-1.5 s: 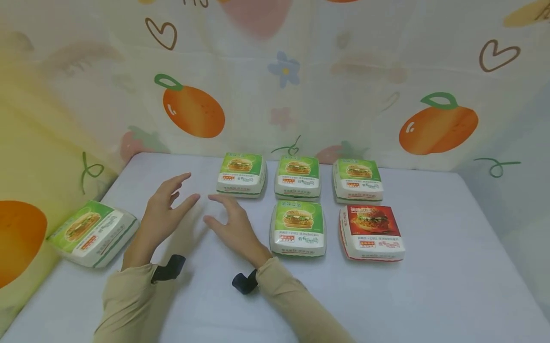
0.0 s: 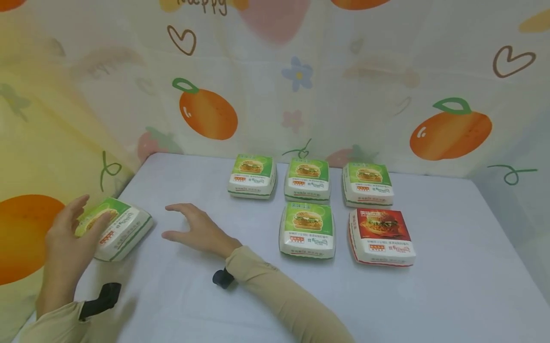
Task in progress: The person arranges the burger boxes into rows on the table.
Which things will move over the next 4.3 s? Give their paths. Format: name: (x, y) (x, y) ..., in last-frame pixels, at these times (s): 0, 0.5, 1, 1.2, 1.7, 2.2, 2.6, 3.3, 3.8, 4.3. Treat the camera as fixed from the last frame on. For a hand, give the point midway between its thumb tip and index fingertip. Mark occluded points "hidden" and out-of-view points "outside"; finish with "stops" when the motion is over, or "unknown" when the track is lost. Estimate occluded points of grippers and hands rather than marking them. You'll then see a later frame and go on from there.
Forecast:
green and white burger box: (111, 229) (111, 229) (123, 226) (133, 225) (149, 226) (151, 225) (160, 222) (179, 220) (193, 220) (207, 219)
left hand: (95, 203) (79, 218) (104, 221) (113, 222) (131, 222) (133, 223) (143, 220) (162, 216) (175, 216) (189, 215)
right hand: (160, 219) (160, 221) (160, 224) (157, 226) (162, 226) (166, 224) (176, 221) (194, 220) (207, 222) (221, 224)

